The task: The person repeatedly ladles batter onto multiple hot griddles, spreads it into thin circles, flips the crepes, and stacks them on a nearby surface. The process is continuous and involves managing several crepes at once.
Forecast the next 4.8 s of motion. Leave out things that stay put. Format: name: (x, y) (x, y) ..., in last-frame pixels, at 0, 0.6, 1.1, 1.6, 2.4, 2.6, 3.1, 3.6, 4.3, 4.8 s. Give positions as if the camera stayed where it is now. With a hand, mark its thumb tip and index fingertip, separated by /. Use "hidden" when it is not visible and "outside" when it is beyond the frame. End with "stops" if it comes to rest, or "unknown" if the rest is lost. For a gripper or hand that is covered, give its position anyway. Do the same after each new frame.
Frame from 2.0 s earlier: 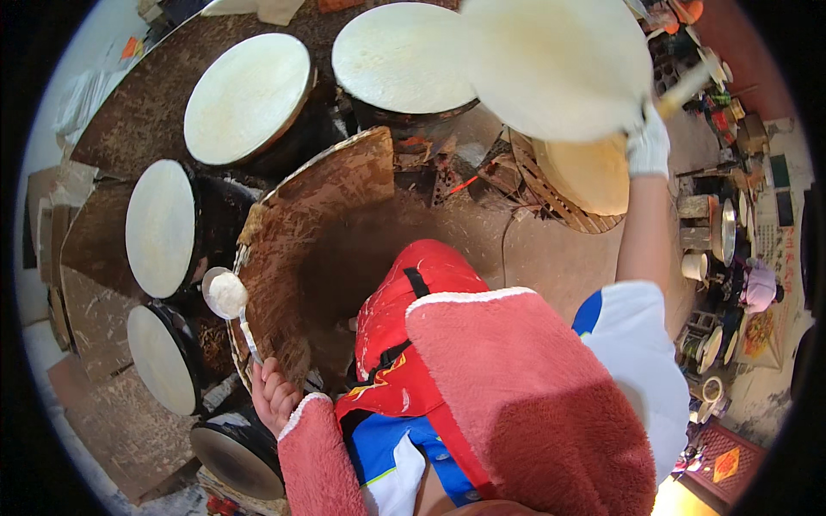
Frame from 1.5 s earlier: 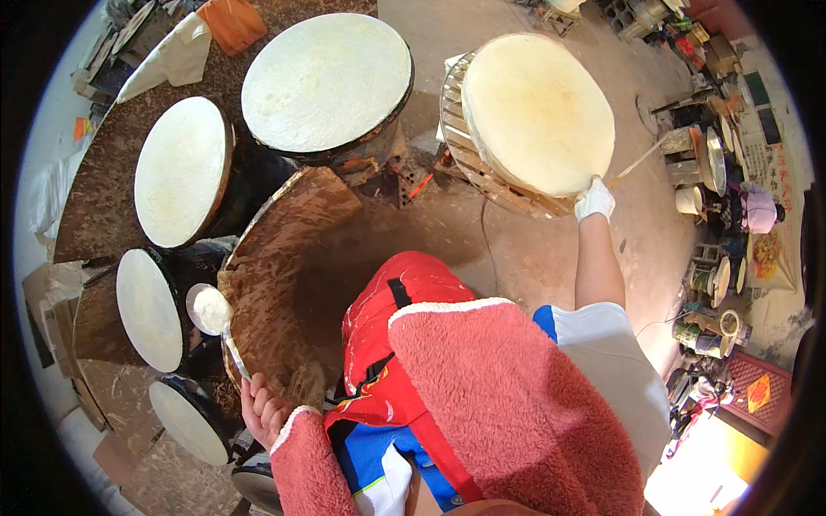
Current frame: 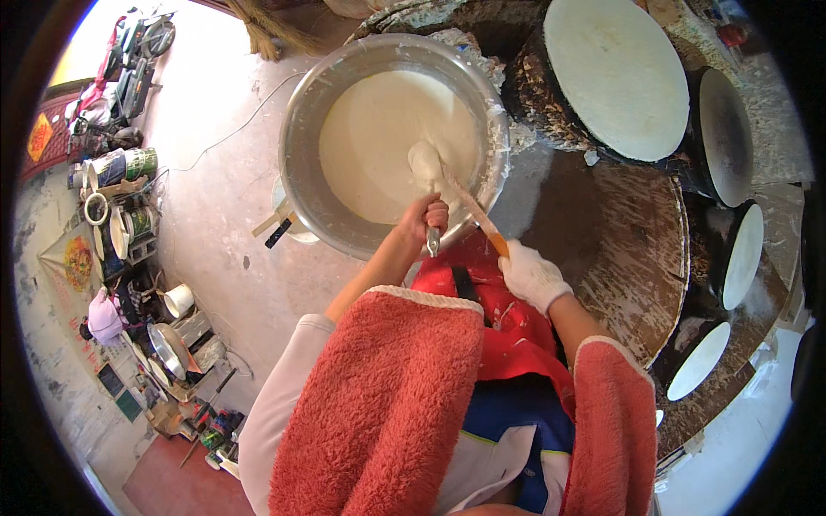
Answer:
metal ladle: (431, 191) (221, 159) (343, 227) (687, 260) (731, 147) (753, 80) hidden (725, 27) (726, 57) (716, 98)
long wooden spreader stick: (475, 210) (424, 89) (587, 201) (673, 285) (730, 191) (736, 178) (733, 163) (732, 145) (721, 135) (719, 141)
left hand: (437, 196)/(427, 208) (248, 203)/(261, 264) (374, 273)/(372, 303) (672, 271)/(661, 285) (723, 158)/(716, 154) (744, 103)/(740, 105) (753, 65)/(752, 71) (721, 60)/(721, 76) (722, 100)/(728, 129) (708, 143)/(721, 175)
right hand: (506, 257)/(510, 253) (544, 250)/(546, 217) (609, 311)/(618, 310) (628, 336)/(636, 326) (708, 208)/(703, 202) (719, 188)/(711, 184) (716, 184)/(711, 184) (722, 184)/(717, 183) (730, 191)/(724, 185) (735, 194)/(729, 185)

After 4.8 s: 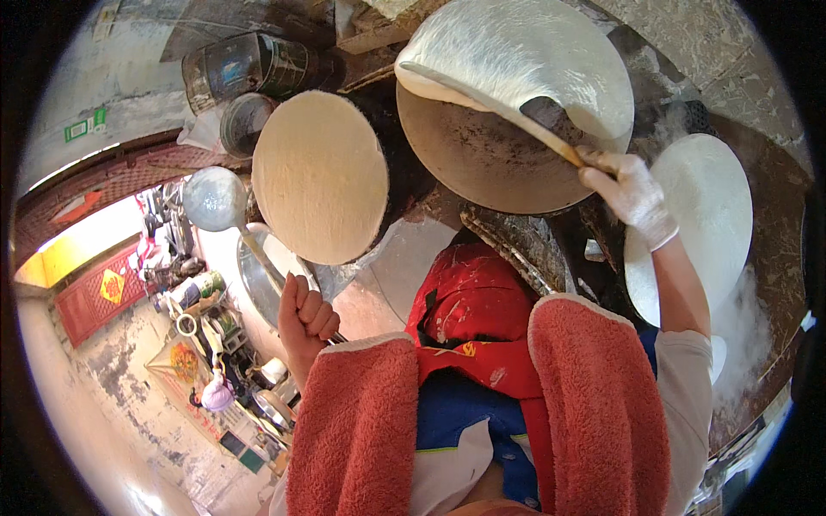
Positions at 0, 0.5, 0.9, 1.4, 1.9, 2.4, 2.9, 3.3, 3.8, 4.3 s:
metal ladle: (253, 248) (255, 260) (234, 254) (219, 267) (217, 256) (221, 243) (239, 251) (267, 258) (288, 279) (433, 220)
long wooden spreader stick: (503, 111) (492, 153) (496, 223) (459, 144) (457, 118) (432, 156) (488, 187) (581, 178) (607, 140) (557, 160)
left hand: (287, 276)/(294, 304) (284, 282)/(291, 311) (256, 275)/(260, 300) (242, 285)/(243, 307) (239, 275)/(239, 297) (243, 267)/(243, 290) (263, 275)/(262, 301) (294, 288)/(294, 316) (321, 311)/(324, 341) (434, 242)/(411, 265)
right hand: (583, 170)/(582, 151) (567, 234)/(567, 211) (501, 298)/(503, 304) (438, 210)/(434, 218) (447, 190)/(441, 201) (443, 228)/(432, 233) (480, 266)/(485, 260) (567, 267)/(547, 264) (602, 219)/(588, 222) (564, 246)/(563, 242)

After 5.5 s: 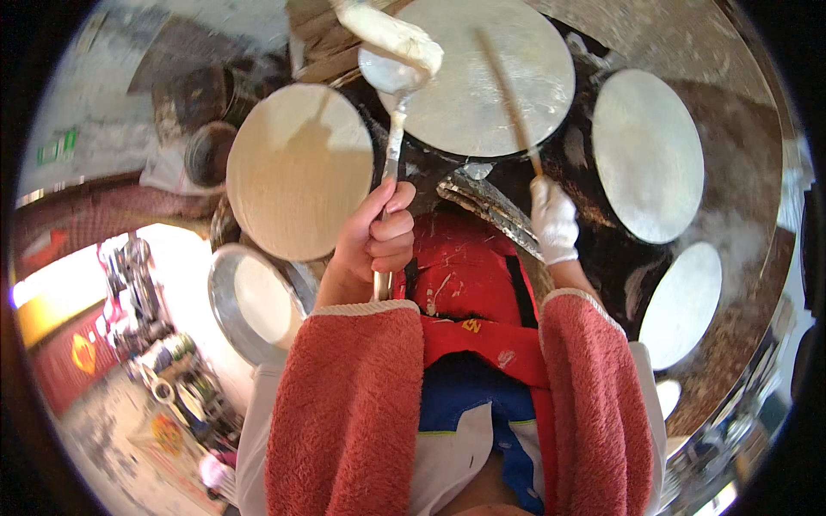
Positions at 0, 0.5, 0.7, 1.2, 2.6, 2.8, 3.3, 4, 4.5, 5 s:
metal ladle: (395, 135) (281, 324) (233, 379) (259, 344) (207, 306) (312, 286) (515, 383) (548, 449) (524, 397) (280, 323)
long wooden spreader stick: (508, 103) (385, 143) (327, 180) (394, 171) (660, 119) (680, 352) outside (371, 504) (351, 443) (323, 300)
thin round crepe: (299, 172) (299, 172) (299, 172) (313, 165) (452, 97) (593, 285) (543, 510) (427, 485) (445, 510) hidden
left hand: (385, 181)/(383, 210) (291, 343)/(299, 360) (271, 393)/(285, 406) (272, 365)/(277, 379) (225, 354)/(233, 370) (288, 312)/(283, 331) (485, 380)/(469, 391) (538, 447)/(528, 453) (495, 397)/(475, 413) (294, 331)/(296, 346)
right hand: (538, 182)/(539, 187) (448, 207)/(454, 208) (388, 237)/(400, 238) (374, 201)/(376, 220) (581, 139)/(585, 139) (643, 334)/(634, 327) outside (380, 481)/(378, 479) (457, 501)/(447, 495) (362, 336)/(364, 323)

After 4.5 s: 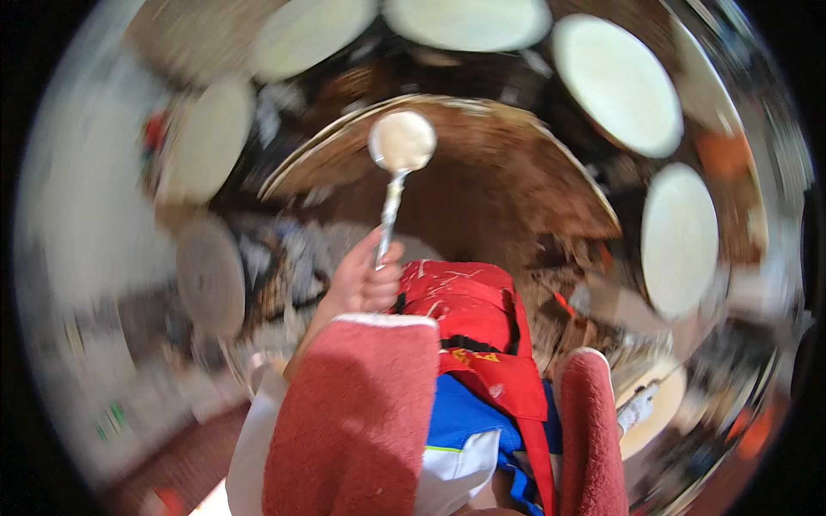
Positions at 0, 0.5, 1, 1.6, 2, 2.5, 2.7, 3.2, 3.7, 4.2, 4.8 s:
metal ladle: (394, 196) (308, 401) (337, 380) (244, 497) (291, 477) (293, 433) (256, 404) (189, 275) (151, 345) (172, 404) (207, 433)
long wooden spreader stick: (463, 445) (287, 344) (318, 373) (240, 455) (295, 414) (282, 371) (237, 310) (204, 241) (199, 253) (198, 265) (193, 286)
left hand: (376, 232)/(376, 265) (320, 396)/(331, 406) (338, 373)/(344, 382) (252, 496)/(263, 501) (298, 480)/(306, 488) (303, 436)/(312, 447) (267, 406)/(275, 418) (195, 264)/(198, 276) (165, 331)/(172, 336) (185, 405)/(191, 412) (221, 426)/(229, 431)
right hand: (649, 381)/(637, 389) (313, 333)/(309, 324) (326, 363)/(330, 352) (256, 426)/(255, 423) (299, 363)/(283, 378) (310, 314)/(302, 308) (295, 284)/(281, 278) (256, 260)/(253, 249) (229, 272)/(235, 266) (229, 278)/(234, 268) (217, 266)/(221, 259)

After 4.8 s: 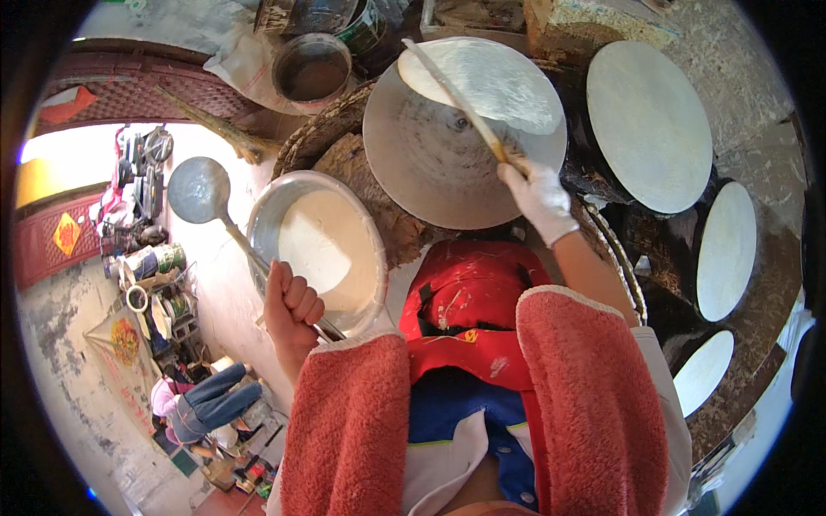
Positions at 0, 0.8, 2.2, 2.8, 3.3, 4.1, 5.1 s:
metal ladle: (239, 239) (257, 295) (252, 319) (230, 339) (232, 328) (256, 315) (311, 308)
long wooden spreader stick: (458, 101) (444, 115) (465, 197) (461, 180) (480, 165) (454, 227) (514, 150)
left hand: (271, 263)/(279, 292) (289, 310)/(303, 336) (275, 331)/(282, 352) (249, 346)/(255, 366) (250, 336)/(255, 356) (279, 332)/(282, 356) (344, 326)/(350, 354)
right hand: (508, 168)/(511, 160) (518, 142)/(516, 134) (490, 281)/(495, 282) (436, 246)/(427, 259) (471, 225)/(459, 239) (485, 301)/(486, 294) (561, 218)/(557, 226)

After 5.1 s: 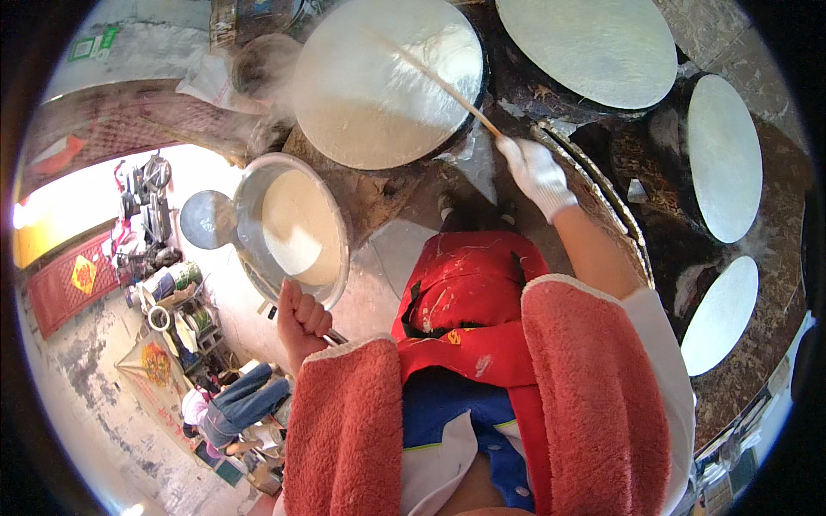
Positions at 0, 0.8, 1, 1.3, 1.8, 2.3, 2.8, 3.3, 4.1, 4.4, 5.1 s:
metal ladle: (250, 263) (341, 130) (346, 129) (314, 140) (349, 198) (577, 353) (633, 442) (645, 424) (657, 395) (657, 413) (604, 446)
long wooden spreader stick: (439, 83) (421, 98) (479, 76) (431, 104) (502, 148) (614, 357) (565, 448) (548, 462) (560, 464) (600, 458) (580, 462)
left hand: (284, 278)/(292, 306) (355, 140)/(355, 152) (362, 142)/(360, 155) (316, 147)/(306, 167) (337, 220)/(326, 245) (545, 349)/(524, 365) (609, 442)/(598, 445) (637, 417)/(633, 426) (645, 392)/(641, 399) (657, 406)/(654, 414) (605, 442)/(602, 450)
right hand: (506, 139)/(511, 152) (461, 143)/(471, 159) (486, 156)/(480, 171) (459, 154)/(462, 175) (506, 249)/(504, 240) (555, 383)/(547, 368) (531, 430)/(528, 420) (531, 439)/(525, 434) (554, 435)/(547, 434) (592, 441)/(589, 434) (525, 476)/(528, 475)

